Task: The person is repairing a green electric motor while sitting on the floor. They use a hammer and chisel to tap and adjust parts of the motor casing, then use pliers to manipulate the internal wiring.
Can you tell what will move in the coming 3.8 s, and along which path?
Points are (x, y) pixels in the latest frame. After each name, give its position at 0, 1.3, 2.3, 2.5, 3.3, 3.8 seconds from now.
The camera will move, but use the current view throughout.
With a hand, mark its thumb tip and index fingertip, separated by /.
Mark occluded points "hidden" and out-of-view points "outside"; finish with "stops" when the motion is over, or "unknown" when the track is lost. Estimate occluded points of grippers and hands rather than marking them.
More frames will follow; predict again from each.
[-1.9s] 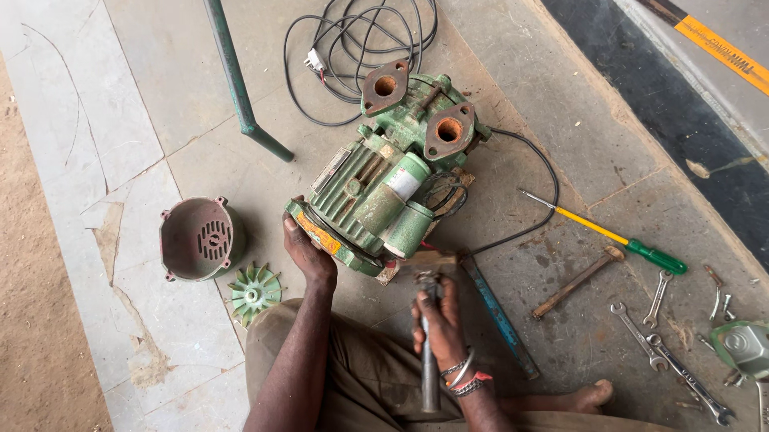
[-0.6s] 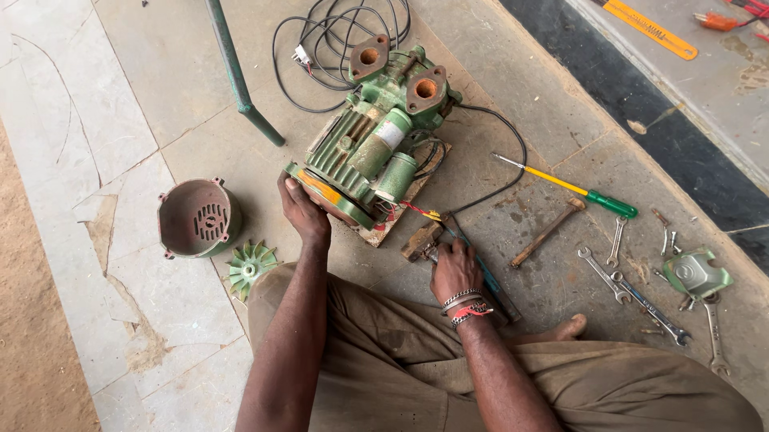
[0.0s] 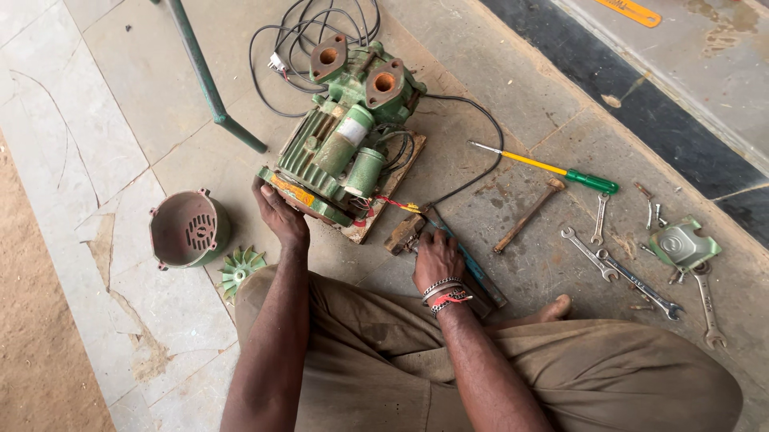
left hand: (262, 184)/(264, 167) (260, 182)/(266, 168) (348, 196)/(296, 170) (350, 191)/(283, 171) (359, 205)/(288, 173) (340, 187)/(265, 138)
right hand: (424, 267)/(427, 242) (420, 261)/(425, 235) (386, 226)/(383, 206) (402, 215)/(404, 199) (396, 50)/(385, 51) (538, 165)/(542, 134)

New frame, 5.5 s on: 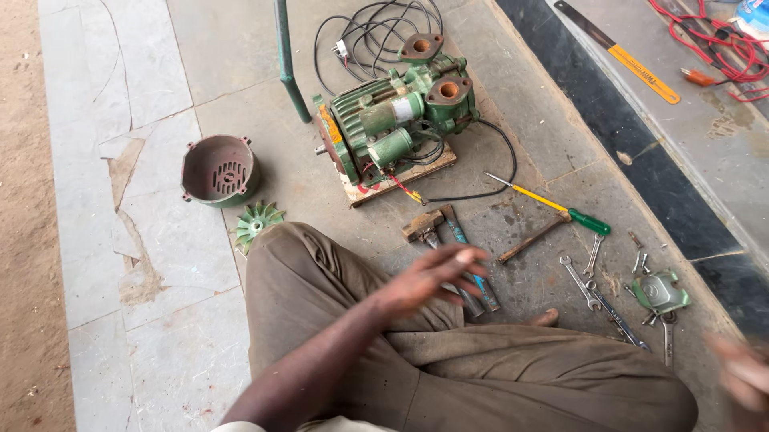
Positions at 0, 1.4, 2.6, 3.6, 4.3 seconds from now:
pink-handled pliers: hidden (499, 249) (478, 254) (469, 258) (420, 253)
left hand: (462, 258)/(477, 257) (395, 175)/(395, 171) (376, 173)/(386, 183) (385, 167)/(389, 174) (367, 167)/(332, 163)

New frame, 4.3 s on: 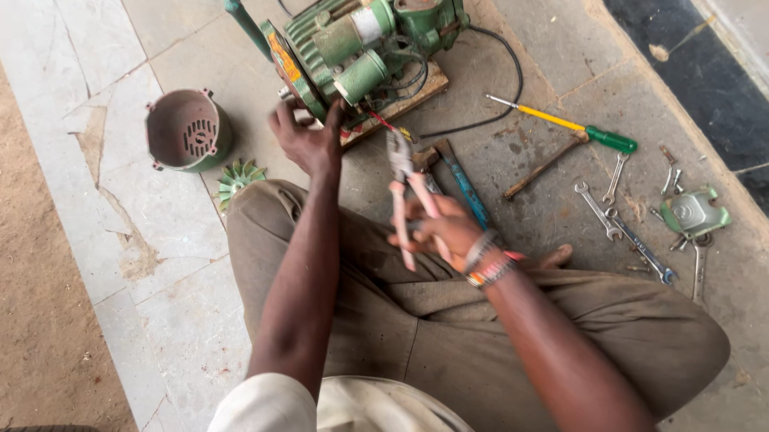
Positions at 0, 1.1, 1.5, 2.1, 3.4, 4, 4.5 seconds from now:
green electric pump motor: (358, 43) (360, 43) (367, 40) (371, 39) stops
pink-handled pliers: (411, 194) (389, 140) (385, 189) (373, 197) stops
left hand: (342, 101)/(300, 102) (341, 95)/(298, 94) (344, 100)/(288, 81) stops
right hand: (421, 234)/(406, 212) (408, 203)/(404, 161) (395, 215)/(390, 192) (372, 110)/(367, 119) (363, 108)/(367, 105) (385, 129)/(387, 118) (357, 105)/(368, 100)

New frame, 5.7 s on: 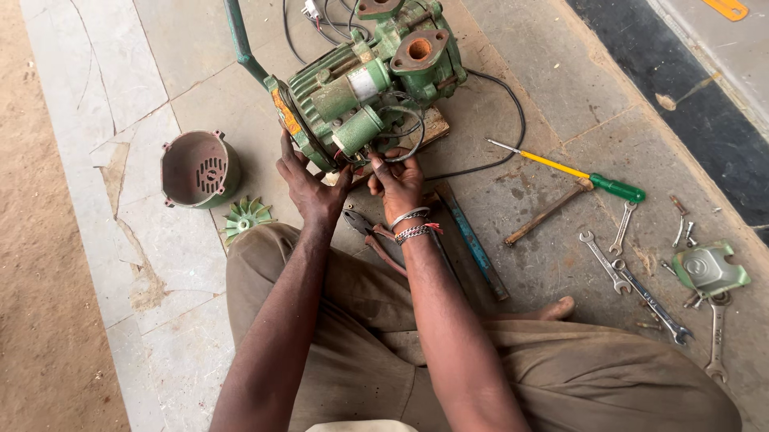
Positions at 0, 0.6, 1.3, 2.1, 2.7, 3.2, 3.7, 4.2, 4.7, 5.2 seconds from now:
pink-handled pliers: (374, 238) (374, 238) (374, 238) (374, 238) (374, 238) (374, 238) (374, 238) (381, 241) (387, 234) (378, 214)
left hand: (351, 165)/(278, 123) (348, 164)/(277, 122) (352, 161)/(341, 162) (356, 163)/(350, 161) (358, 169)/(354, 150) (363, 177)/(362, 161) (408, 196)/(395, 150) (412, 146)/(400, 174) (348, 174)/(350, 163) (363, 164)/(375, 171)
right hand: (369, 138)/(383, 132) (360, 136)/(377, 135) (360, 198)/(364, 190) (355, 147)/(359, 143) (368, 151)/(367, 144) (384, 164)/(378, 155) (421, 166)/(407, 154) (400, 257)/(402, 243) (402, 256)/(404, 246) (397, 236)/(372, 218)

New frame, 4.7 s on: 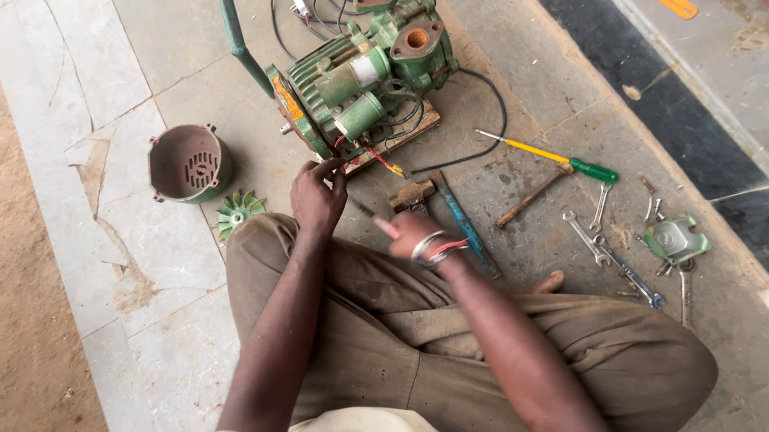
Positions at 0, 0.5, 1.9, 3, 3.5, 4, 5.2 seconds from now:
pink-handled pliers: (382, 223) (374, 194) (378, 172) (376, 210) (349, 196) stops
left hand: (345, 163)/(346, 153) (359, 153)/(371, 161) (362, 154)/(373, 157) (344, 145)/(313, 145) (356, 140)/(287, 122) (358, 137)/(287, 120) (355, 141)/(287, 128)
right hand: (395, 246)/(397, 237) (394, 222)/(368, 207) (391, 226)/(389, 205) (395, 257)/(384, 218) (372, 181)/(373, 164) (365, 156)/(363, 142) (373, 144)/(363, 142)

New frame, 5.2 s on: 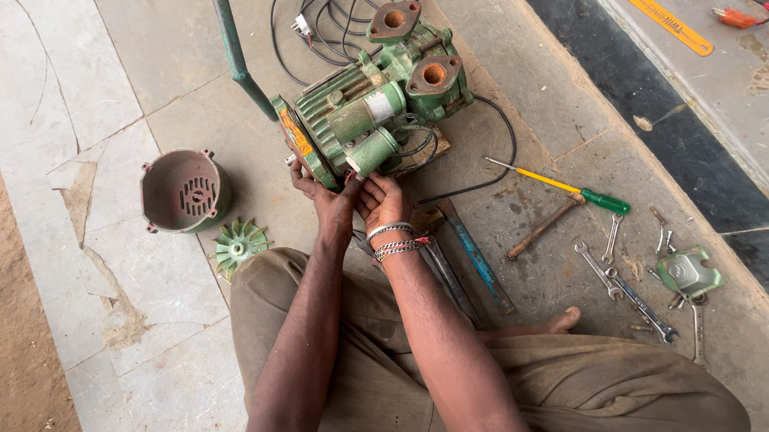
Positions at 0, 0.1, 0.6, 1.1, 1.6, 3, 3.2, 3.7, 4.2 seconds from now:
left hand: (362, 169)/(290, 154) (361, 169)/(291, 152) (360, 167)/(291, 149) (362, 164)/(291, 147) (354, 173)/(294, 147) (348, 188)/(296, 156) (355, 204)/(323, 192) (339, 198)/(339, 189) (349, 195)/(350, 217)
right hand: (379, 170)/(368, 167) (379, 170)/(368, 168) (373, 168)/(367, 167) (374, 167)/(368, 167) (358, 172)/(362, 164) (366, 192)/(368, 187) (433, 204)/(438, 199) (501, 186)/(503, 193) (485, 193)/(490, 182)

